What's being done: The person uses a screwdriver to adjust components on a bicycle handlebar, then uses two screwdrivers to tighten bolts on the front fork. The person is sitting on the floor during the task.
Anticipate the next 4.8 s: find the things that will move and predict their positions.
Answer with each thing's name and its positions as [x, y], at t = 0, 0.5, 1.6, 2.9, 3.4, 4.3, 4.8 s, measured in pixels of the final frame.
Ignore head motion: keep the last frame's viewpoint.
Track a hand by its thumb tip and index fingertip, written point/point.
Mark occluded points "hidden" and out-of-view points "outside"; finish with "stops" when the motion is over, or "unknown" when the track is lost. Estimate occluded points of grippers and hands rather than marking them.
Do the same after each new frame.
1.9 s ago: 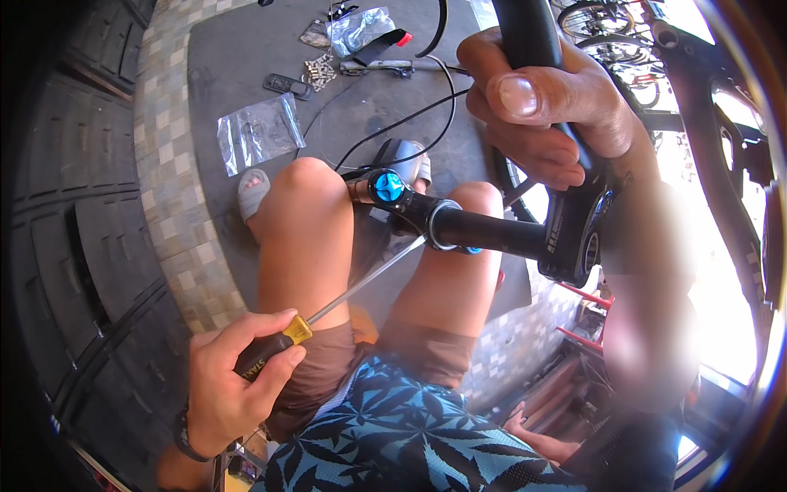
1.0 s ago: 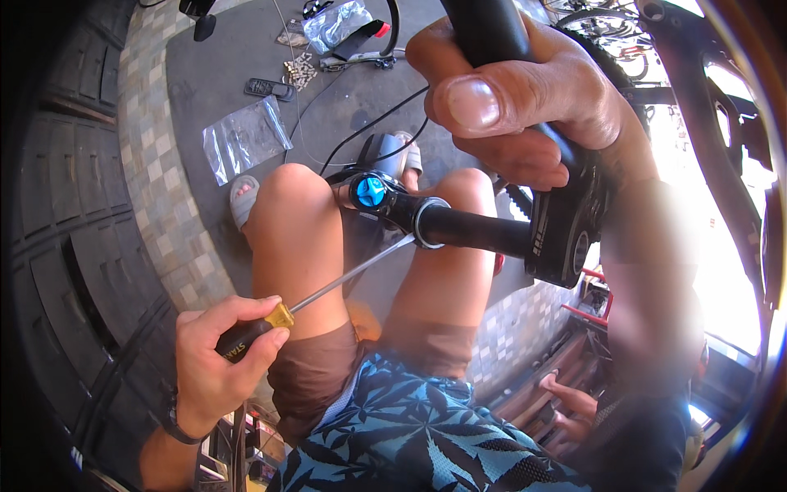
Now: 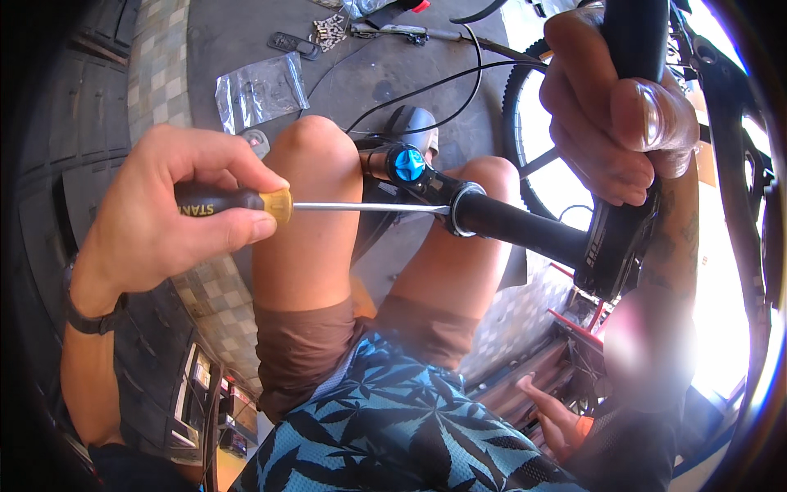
yellow and black flathead screwdriver: [293, 207] [292, 175] [296, 149] hidden [693, 138] [427, 295] [437, 294]
bicycle suspension fork with black handlebar: [603, 252] [605, 254] [612, 248] [587, 230] [586, 235] [488, 65] [549, 141]
left hand: [248, 232]/[263, 197] [239, 196]/[256, 164] [255, 159]/[273, 134] unknown
right hand: [640, 99]/[624, 110] [650, 90]/[622, 103] [660, 126]/[637, 119] unknown

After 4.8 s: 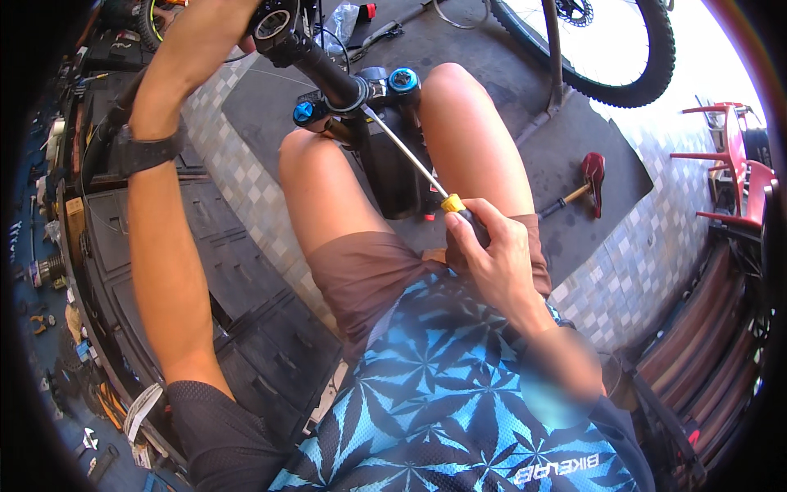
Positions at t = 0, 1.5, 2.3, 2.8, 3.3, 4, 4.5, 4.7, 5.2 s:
yellow and black flathead screwdriver: [444, 194] [461, 177] [483, 143] [474, 124] [477, 105] [425, 108] [383, 129] [459, 97] [400, 131]
bicycle suspension fork with black handlebar: [283, 34] [285, 58] [270, 69] [276, 63] [282, 64] [254, 120] [261, 142] [278, 152] [270, 146]
left hand: outside/[259, 2] outside/[282, 7] outside/[264, 16] outside/[271, 18] outside/[275, 13] [267, 41]/[251, 59] [276, 56]/[238, 89] [283, 61]/[248, 95] [273, 23]/[243, 84]
right hand: [451, 216]/[455, 207] [464, 192]/[468, 184] [495, 152]/[490, 135] [480, 135]/[473, 121] [493, 118]/[496, 108] [476, 104]/[476, 94] [461, 102]/[462, 89] [461, 105]/[461, 93] [472, 112]/[467, 95]

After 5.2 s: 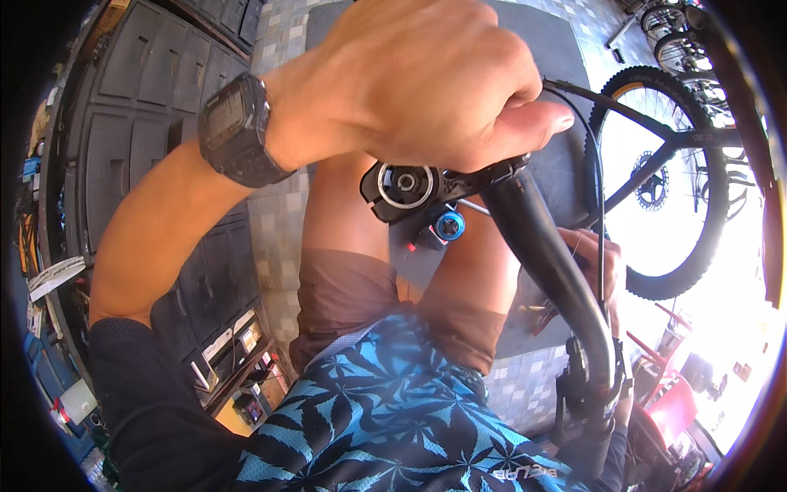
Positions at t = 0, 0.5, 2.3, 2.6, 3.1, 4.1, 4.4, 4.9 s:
yellow and black flathead screwdriver: [482, 210] [552, 225] [542, 149] hidden hidden [595, 200] [546, 214] [499, 231]
bicycle suspension fork with black handlebar: [424, 184] [421, 179] [412, 161] [410, 154] [403, 156] [292, 11] outside outside
left hand: [564, 118]/[471, 113] [558, 112]/[463, 108] [523, 83]/[435, 84] [542, 83]/[444, 79] [569, 95]/[488, 95] outside outside outside
right hand: [545, 251]/[551, 233] [544, 238]/[556, 227] [535, 126]/[556, 144] [527, 130]/[542, 146] [524, 132]/[542, 153] [582, 212]/[582, 220] [534, 247]/[546, 230] [496, 263]/[500, 243]

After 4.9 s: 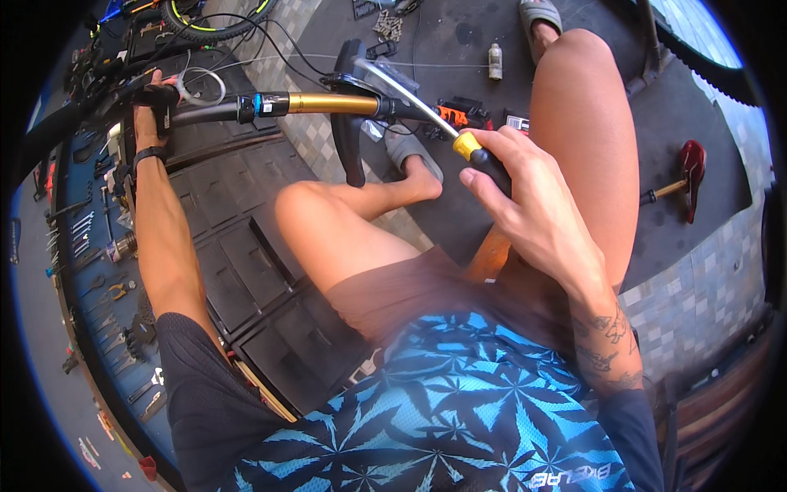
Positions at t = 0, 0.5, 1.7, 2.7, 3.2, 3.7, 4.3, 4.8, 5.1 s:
yellow and black flathead screwdriver: [453, 133] [436, 143] [123, 159] [212, 152] [221, 145] [145, 118] [247, 166] [299, 151] [306, 173]
bicycle suspension fork with black handlebar: [166, 111] [165, 113] [149, 162] [426, 281] [406, 364] [417, 365] [480, 400] [367, 372] [371, 385]
left hand: [156, 74]/[175, 77] [161, 74]/[177, 79] [109, 162]/[127, 129] [209, 177]/[215, 161] [184, 165]/[197, 128] [128, 144]/[132, 127] [217, 157]/[223, 160] [245, 115]/[246, 109] [254, 123]/[257, 115]
right hand: [476, 173]/[475, 144] [461, 179]/[455, 136] [150, 158]/[108, 135] [471, 325]/[293, 255] [384, 360]/[306, 352] [386, 379]/[312, 370] [499, 354]/[520, 339] [367, 144]/[387, 135] [390, 138]/[407, 128]

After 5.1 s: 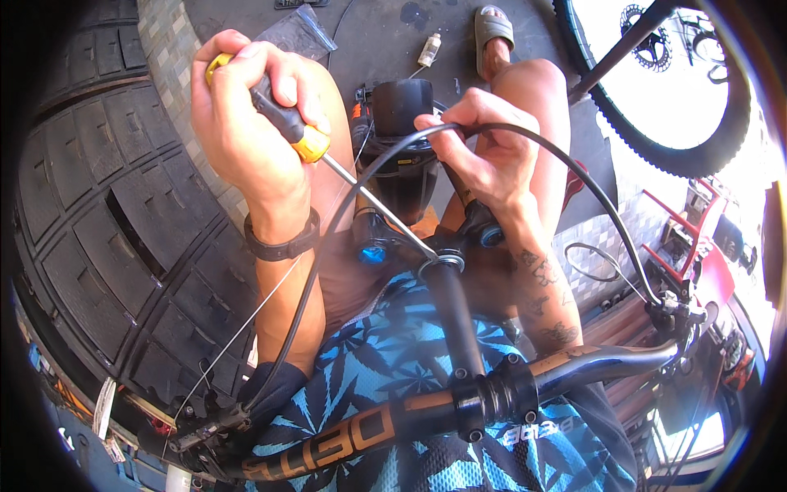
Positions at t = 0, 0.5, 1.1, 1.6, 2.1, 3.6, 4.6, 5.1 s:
yellow and black flathead screwdriver: [323, 156] [331, 164] [340, 158] [344, 154] [201, 294] [308, 329] [296, 277] [290, 277]
bicycle suspension fork with black handlebar: [489, 396] [487, 397] [495, 383] [500, 388] [499, 397] [513, 362] [496, 391] [495, 392]
left hand: [245, 47]/[258, 34] [221, 64]/[255, 25] [237, 39]/[284, 52] [246, 40]/[291, 50] [119, 267]/[136, 274] [290, 374]/[298, 339] [279, 292]/[283, 263] [273, 291]/[276, 264]
right hand: [417, 134]/[439, 130] [409, 132]/[433, 125] [411, 123]/[435, 119] [417, 125]/[437, 120] [408, 113]/[414, 101] [521, 256]/[519, 242] [540, 382]/[566, 331] [543, 371]/[562, 333]

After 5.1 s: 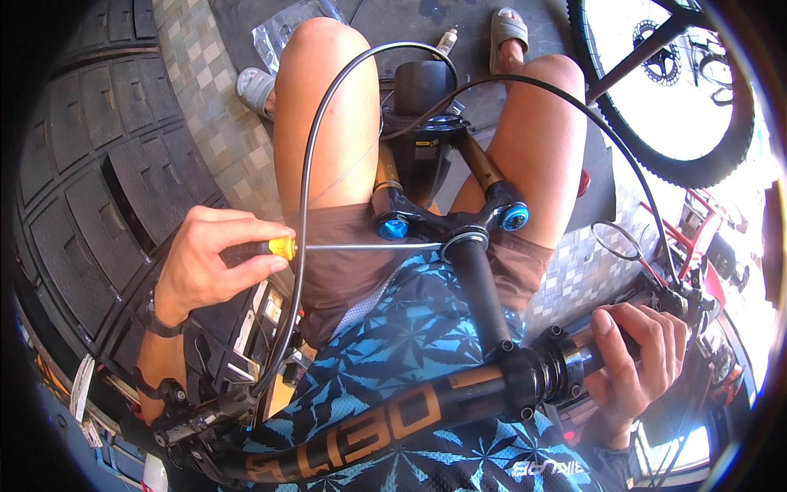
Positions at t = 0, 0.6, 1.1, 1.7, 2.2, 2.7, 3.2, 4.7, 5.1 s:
yellow and black flathead screwdriver: [298, 248] [300, 298] [241, 237] [252, 287] [132, 238] [142, 234] [165, 344] [67, 303] hidden
bicycle suspension fork with black handlebar: [529, 371] [535, 364] [553, 179] [562, 1] [586, 7] [569, 47] outside [65, 96] [70, 102]
left hand: [277, 263]/[284, 232] [298, 327]/[298, 289] [245, 265]/[259, 255] [283, 298]/[286, 306] [138, 227]/[165, 228] [150, 223]/[173, 216] [161, 330]/[185, 327] [56, 338]/[77, 333] [41, 321]/[47, 323]
right hand: [568, 354]/[591, 312] [588, 362]/[598, 296] [623, 178]/[647, 100] outside outside [596, 4]/outside unknown

